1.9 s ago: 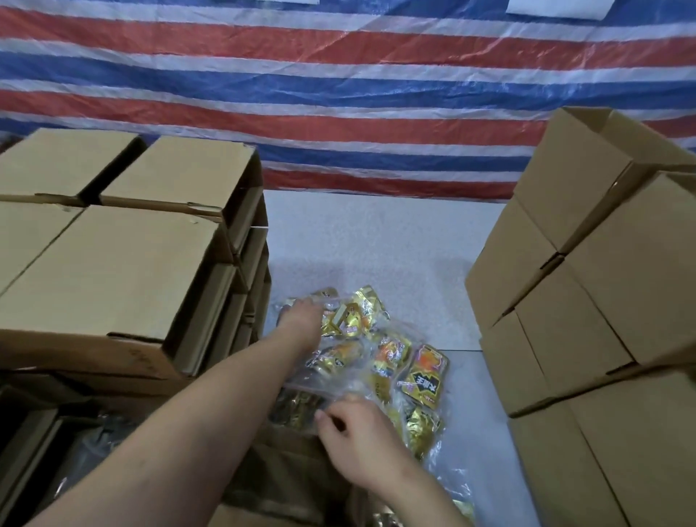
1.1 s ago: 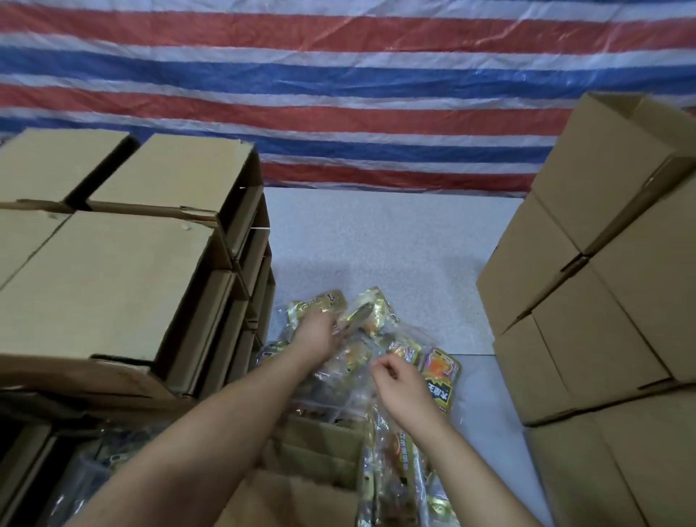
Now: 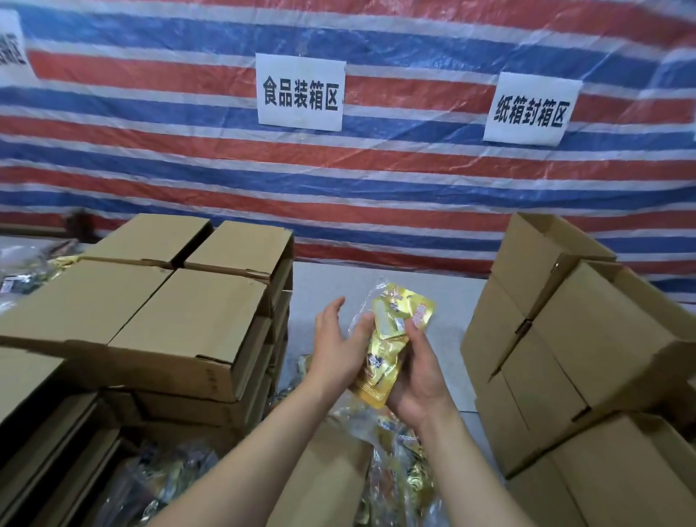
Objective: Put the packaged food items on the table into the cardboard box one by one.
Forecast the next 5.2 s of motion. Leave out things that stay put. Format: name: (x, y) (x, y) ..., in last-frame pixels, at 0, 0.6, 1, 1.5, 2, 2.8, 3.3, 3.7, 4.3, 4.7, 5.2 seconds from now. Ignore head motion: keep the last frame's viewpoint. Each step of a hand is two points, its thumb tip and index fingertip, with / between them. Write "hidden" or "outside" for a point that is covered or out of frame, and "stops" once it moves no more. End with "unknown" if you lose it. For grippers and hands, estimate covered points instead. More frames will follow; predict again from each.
open brown cardboard box: (324, 478) (308, 491) (303, 503) outside outside outside (313, 523) stops
clear bag of gold snack packets: (388, 342) (421, 362) (420, 361) (321, 447) (286, 514) (274, 524) (312, 522) (312, 522) (312, 522) (312, 522) hidden
clear bag of gold snack packets: hidden hidden hidden hidden (314, 409) (314, 409) (314, 409) (314, 409) (337, 395) stops
left hand: (369, 312)/(347, 296) (342, 421)/(330, 418) (333, 458)/(306, 448) outside/(295, 513) outside/(260, 454) outside/(254, 456) (285, 470)/(271, 432) (340, 390)/(328, 368) (321, 380)/(321, 382) (330, 348)/(334, 359) (316, 389)/(315, 367)
right hand: (393, 320)/(365, 317) (443, 335)/(408, 328) (436, 335)/(407, 329) (285, 492)/(297, 425) outside outside (338, 448)/(340, 473) (358, 412)/(357, 435) (376, 391)/(367, 402) (370, 396)/(359, 405) (374, 414)/(368, 419)

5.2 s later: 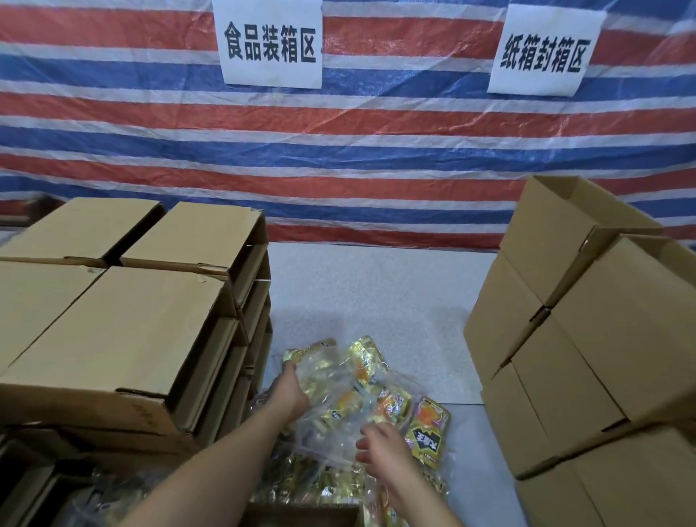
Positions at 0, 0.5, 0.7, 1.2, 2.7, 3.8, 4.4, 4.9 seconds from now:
open brown cardboard box: (302, 516) (302, 516) (302, 516) (302, 516) (302, 516) outside outside outside
clear bag of gold snack packets: (323, 393) (315, 402) (318, 406) (334, 377) outside outside outside outside
left hand: (299, 393)/(299, 367) (301, 413)/(289, 391) (299, 397)/(294, 397) (338, 362)/(340, 361) (227, 496)/(243, 483) (232, 514)/outside (236, 512)/outside (232, 510)/outside
right hand: (364, 426)/(357, 432) (364, 430)/(355, 439) (361, 430)/(351, 437) (351, 356)/(374, 351) outside outside outside outside

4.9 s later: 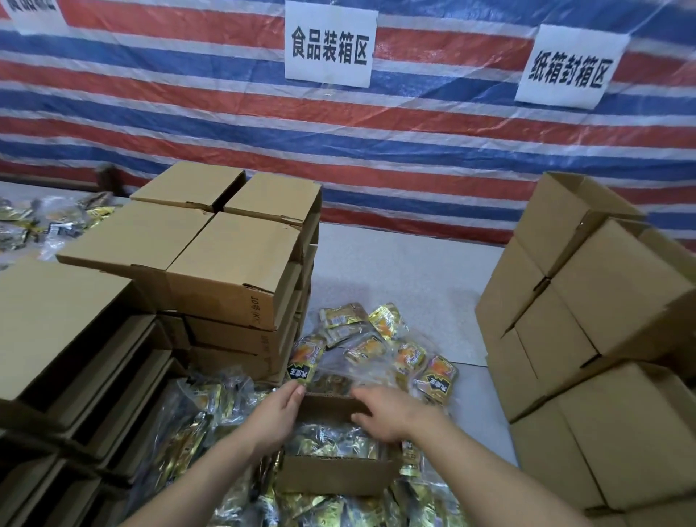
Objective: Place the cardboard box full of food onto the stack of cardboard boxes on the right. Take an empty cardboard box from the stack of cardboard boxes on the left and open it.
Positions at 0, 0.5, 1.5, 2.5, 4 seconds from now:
open brown cardboard box: (339, 448) (414, 400) outside outside hidden
clear bag of gold snack packets: (335, 441) (416, 390) outside hidden hidden
left hand: (304, 385)/(309, 397) (377, 305)/(360, 297) outside outside (278, 279)/(257, 249)
right hand: (353, 415)/(351, 409) (455, 366)/(443, 354) outside outside (305, 246)/(303, 224)

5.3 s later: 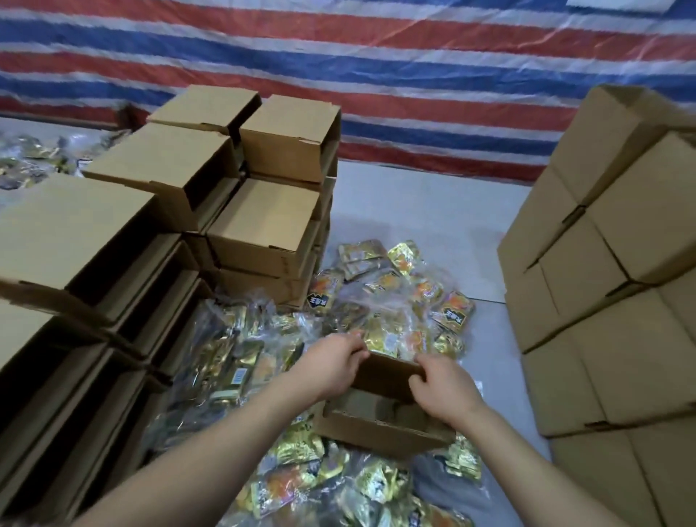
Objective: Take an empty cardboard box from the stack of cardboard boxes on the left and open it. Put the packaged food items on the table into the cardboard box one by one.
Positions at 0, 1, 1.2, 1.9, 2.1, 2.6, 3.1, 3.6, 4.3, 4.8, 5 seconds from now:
open brown cardboard box: (383, 404) (437, 394) (437, 394) (437, 394) (437, 394) (437, 394) (437, 394) (437, 394) (437, 394) (420, 416) (422, 415)
clear bag of gold snack packets: (397, 337) (397, 337) (397, 337) (428, 333) (441, 326) (428, 326) (476, 264) (521, 241) (516, 292) (410, 405) (391, 407)
left hand: (366, 349)/(362, 360) (411, 328)/(390, 320) (410, 346)/(444, 330) (410, 313)/(424, 307) (403, 298)/(428, 296) (425, 301)/(418, 299) (469, 209)/(470, 221) (465, 233)/(464, 233) (410, 341)/(404, 325) (395, 356)/(396, 373) (395, 358)/(396, 375)
right hand: (414, 376)/(413, 376) (442, 328)/(439, 335) (456, 319)/(448, 331) (485, 313)/(474, 321) (483, 316)/(470, 328) (471, 314)/(461, 318) (504, 265)/(449, 278) (567, 217)/(489, 209) (481, 321)/(521, 261) (413, 421)/(394, 388) (390, 421)/(380, 402)

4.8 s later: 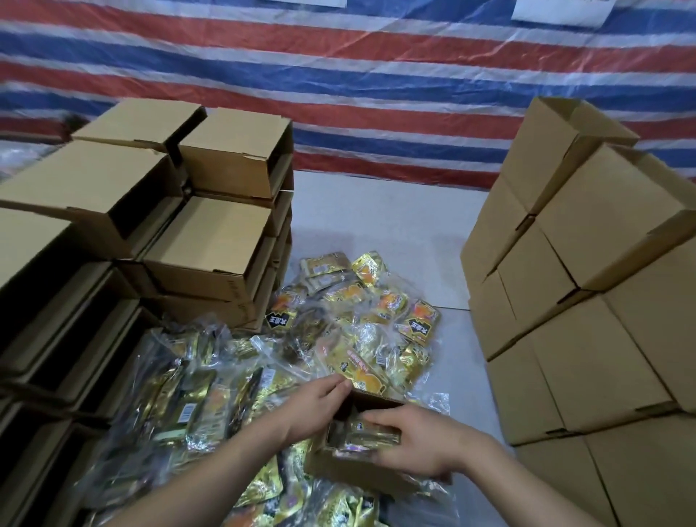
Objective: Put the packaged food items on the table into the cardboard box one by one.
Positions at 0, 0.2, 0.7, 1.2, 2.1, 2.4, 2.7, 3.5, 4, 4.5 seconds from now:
open brown cardboard box: (375, 448) (377, 446) (379, 441) (382, 442) (385, 441) (391, 430) stops
clear bag of gold snack packets: (367, 435) (350, 435) (351, 440) (354, 441) (369, 439) stops
clear bag of gold snack packets: (357, 364) (357, 364) (357, 364) (357, 364) (357, 364) (357, 364) (367, 374) (378, 340) (445, 267) (479, 292)
left hand: (352, 380)/(354, 398) (352, 382)/(355, 400) (351, 383)/(354, 400) (350, 383)/(352, 401) (352, 382)/(354, 400) (371, 337)/(372, 343) (355, 383)/(379, 352) (376, 352)/(373, 324) (457, 267)/(444, 238) (417, 260)/(415, 252)
right hand: (369, 453)/(351, 416) (349, 452)/(340, 429) (360, 437)/(371, 458) (370, 420)/(368, 440) (389, 376)/(388, 396) (397, 363)/(397, 393) (415, 344)/(422, 373) (432, 340)/(421, 357) (452, 258)/(421, 254) (462, 278)/(434, 281)

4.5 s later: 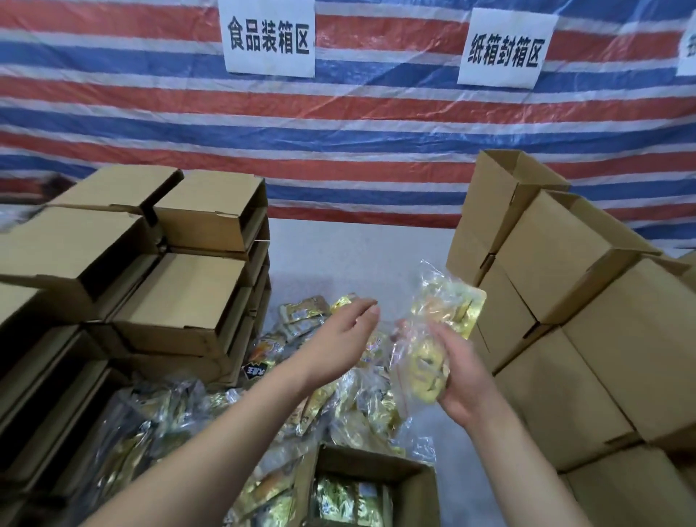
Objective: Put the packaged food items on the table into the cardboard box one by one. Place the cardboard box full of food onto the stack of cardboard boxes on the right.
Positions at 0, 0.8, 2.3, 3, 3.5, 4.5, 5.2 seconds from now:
open brown cardboard box: (365, 491) (362, 505) (360, 498) (365, 499) (458, 434) outside outside
clear bag of gold snack packets: (437, 335) (337, 497) (332, 491) (355, 495) (487, 459) hidden hidden
left hand: (378, 307)/(379, 298) (321, 439)/(332, 453) (328, 438)/(333, 450) (328, 436)/(332, 452) (469, 511)/(469, 446) outside outside
right hand: (421, 323)/(397, 325) (359, 505)/(343, 487) (342, 481)/(351, 509) (385, 455)/(387, 459) (507, 422)/(504, 416) outside outside

